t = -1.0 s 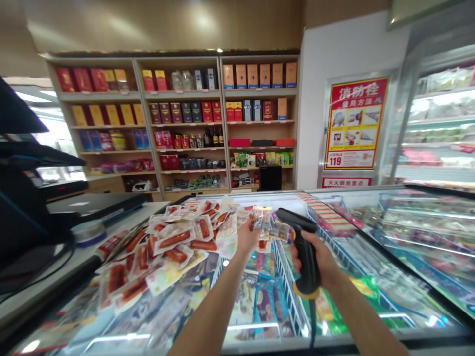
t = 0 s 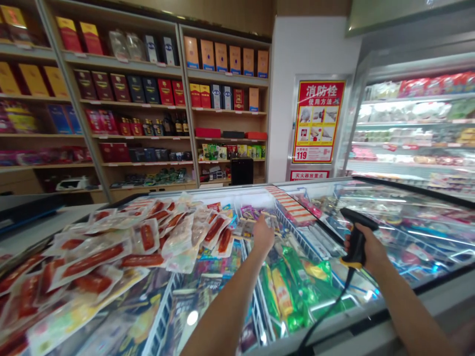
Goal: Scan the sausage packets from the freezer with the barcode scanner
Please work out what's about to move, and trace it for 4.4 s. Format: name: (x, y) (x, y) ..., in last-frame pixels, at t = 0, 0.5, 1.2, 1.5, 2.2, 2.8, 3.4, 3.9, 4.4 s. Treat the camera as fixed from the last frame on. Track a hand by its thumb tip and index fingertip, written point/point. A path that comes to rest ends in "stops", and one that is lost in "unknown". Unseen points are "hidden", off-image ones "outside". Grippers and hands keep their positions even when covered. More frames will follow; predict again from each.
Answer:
black and yellow barcode scanner: (357, 237) (324, 241) (296, 256) (298, 259) (283, 222) (317, 218) (280, 236) (277, 239) (274, 249)
small clear snack packet: (244, 229) (240, 231) (244, 218) (243, 218) (246, 218) (273, 221) hidden hidden hidden
red sausage packet: (224, 240) (224, 240) (224, 240) (224, 240) (224, 240) (224, 240) (224, 245) (232, 249) (225, 229)
left hand: (268, 227)/(266, 216) (248, 232)/(240, 225) (245, 227)/(241, 222) (244, 226)/(241, 221) (247, 227)/(241, 215) (285, 226)/(276, 219) (228, 248)/(224, 248) (236, 254)/(231, 249) (229, 231)/(222, 227)
right hand: (355, 227)/(350, 228) (323, 228)/(315, 229) (295, 239)/(286, 245) (295, 240)/(284, 247) (283, 212)/(276, 215) (316, 206)/(312, 211) (277, 222)/(273, 226) (275, 226)/(268, 227) (270, 235)/(267, 245)

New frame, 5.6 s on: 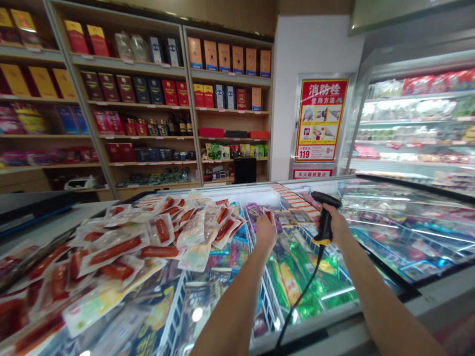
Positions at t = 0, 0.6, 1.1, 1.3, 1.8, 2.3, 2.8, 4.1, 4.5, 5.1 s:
black and yellow barcode scanner: (325, 218) (308, 224) (285, 242) (285, 245) (293, 238) (327, 218) (316, 221) (312, 226) (311, 227) (298, 237)
red sausage packet: (224, 230) (220, 218) (239, 227) (237, 224) (237, 222) (271, 217) (277, 218) stops
red sausage packet: (236, 228) (236, 228) (236, 228) (236, 228) (236, 228) (236, 228) (242, 232) (259, 221) (275, 216) (246, 224)
left hand: (273, 220)/(271, 220) (232, 229)/(223, 230) (233, 231)/(235, 223) (230, 228)/(234, 222) (231, 225)/(236, 217) (273, 217)/(270, 217) (263, 217)/(257, 212) (264, 220)/(262, 223) (275, 221)/(272, 215) (237, 226)/(238, 224)
right hand: (324, 206)/(321, 210) (306, 213)/(301, 217) (280, 228)/(279, 242) (279, 228)/(276, 242) (287, 223)/(285, 235) (325, 205)/(321, 210) (314, 209)/(310, 215) (310, 212)/(305, 218) (308, 212)/(303, 219) (291, 223)/(290, 236)

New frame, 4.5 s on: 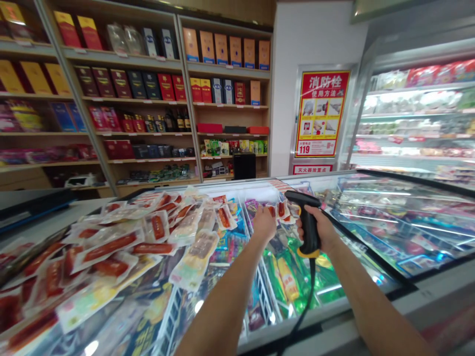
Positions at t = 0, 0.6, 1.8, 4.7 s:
black and yellow barcode scanner: (307, 222) (293, 233) (302, 226) (301, 224)
red sausage packet: (269, 212) (238, 219) (238, 219) hidden
short red sausage packet: (224, 218) (223, 215) (229, 212) (264, 208)
left hand: (272, 216)/(269, 210) (233, 222)/(234, 219) (243, 218)/(244, 215) (268, 215)/(264, 206)
right hand: (304, 207)/(299, 214) (287, 218)/(285, 231) (297, 212)/(295, 220) (298, 210)/(296, 218)

